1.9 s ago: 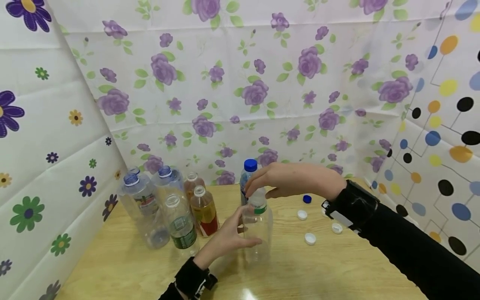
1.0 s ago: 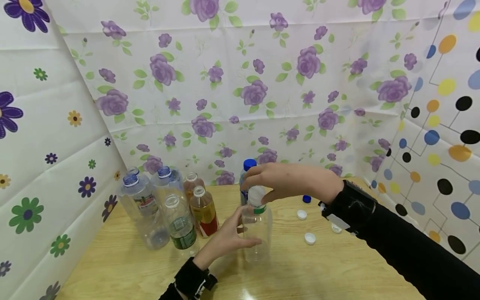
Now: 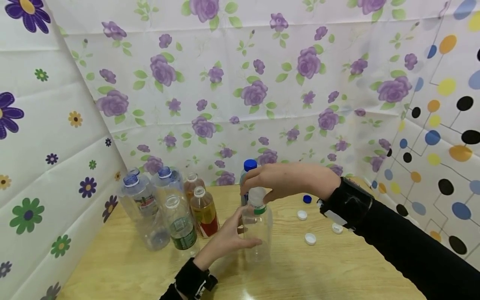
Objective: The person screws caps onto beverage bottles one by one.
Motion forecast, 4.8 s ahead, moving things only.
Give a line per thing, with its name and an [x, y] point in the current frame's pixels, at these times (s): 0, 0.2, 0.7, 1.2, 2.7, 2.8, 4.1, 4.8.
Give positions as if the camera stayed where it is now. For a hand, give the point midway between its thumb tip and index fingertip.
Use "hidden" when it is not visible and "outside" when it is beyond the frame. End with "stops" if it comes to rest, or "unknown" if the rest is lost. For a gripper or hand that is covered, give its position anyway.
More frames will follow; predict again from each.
tall clear bottle with green neck band: [257, 233] [257, 234] [257, 233] [257, 232] [280, 182] [276, 179] [272, 176] [272, 176]
plain white bottle cap: [257, 195] [256, 195] [255, 197] [256, 194] [281, 150] [278, 148] stops
left hand: [255, 218] [255, 218] [254, 218] [254, 219] [273, 176] [269, 174] [274, 202] [183, 251]
right hand: [250, 199] [252, 199] [250, 198] [269, 201] [287, 231] [287, 232] [284, 238] [283, 242]

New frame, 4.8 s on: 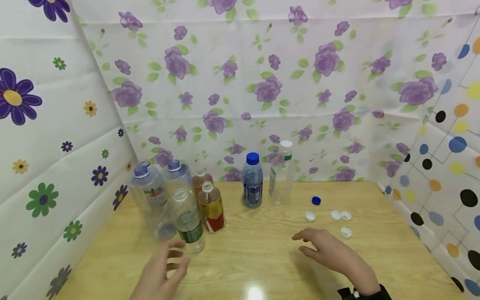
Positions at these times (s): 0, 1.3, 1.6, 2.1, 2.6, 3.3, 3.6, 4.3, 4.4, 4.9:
clear bottle with dark green label: [189, 223] [201, 221] [230, 218] [270, 221] stops
white cap with green logo: [336, 215] [336, 215] [336, 215] [336, 215] [336, 215] [336, 215] [333, 212] [332, 206] [330, 202] [305, 192]
left hand: [190, 245] [205, 223] [232, 217] [269, 219] stops
right hand: [291, 244] [289, 246] [290, 247] [309, 229] [335, 219] [329, 212] [325, 212] [324, 206] [321, 203] [298, 191]

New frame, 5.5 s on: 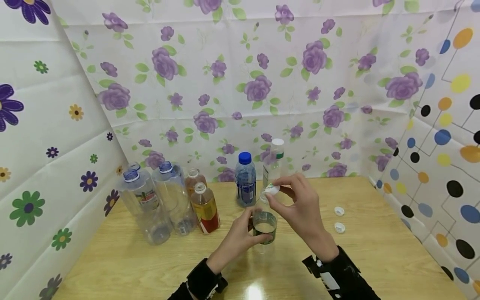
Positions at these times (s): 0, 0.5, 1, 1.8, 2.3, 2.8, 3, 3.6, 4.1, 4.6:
white cap with green logo: [272, 190] [267, 189] [267, 192] [266, 195] stops
right hand: [268, 189] [263, 194] [263, 197] [263, 195] [261, 196] stops

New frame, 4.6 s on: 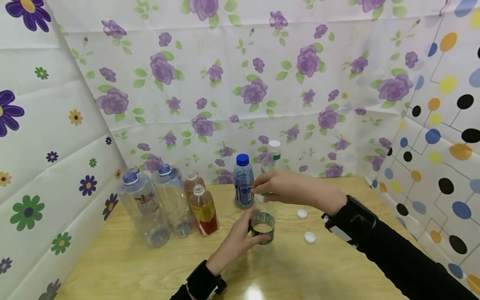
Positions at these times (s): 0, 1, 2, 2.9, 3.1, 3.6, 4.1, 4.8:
clear bottle with dark green label: [262, 224] [262, 225] [262, 226] [261, 224] [261, 224] [263, 214] [264, 195] [266, 196]
white cap with green logo: [263, 197] [263, 197] [262, 198] [263, 194] [263, 194] [266, 185] [265, 165] [268, 167]
left hand: [261, 217] [262, 218] [261, 219] [260, 219] [261, 220] [262, 210] [261, 190] [263, 192]
right hand: [256, 196] [256, 198] [257, 199] [273, 204] [277, 220] [283, 235] [283, 238] [283, 240]

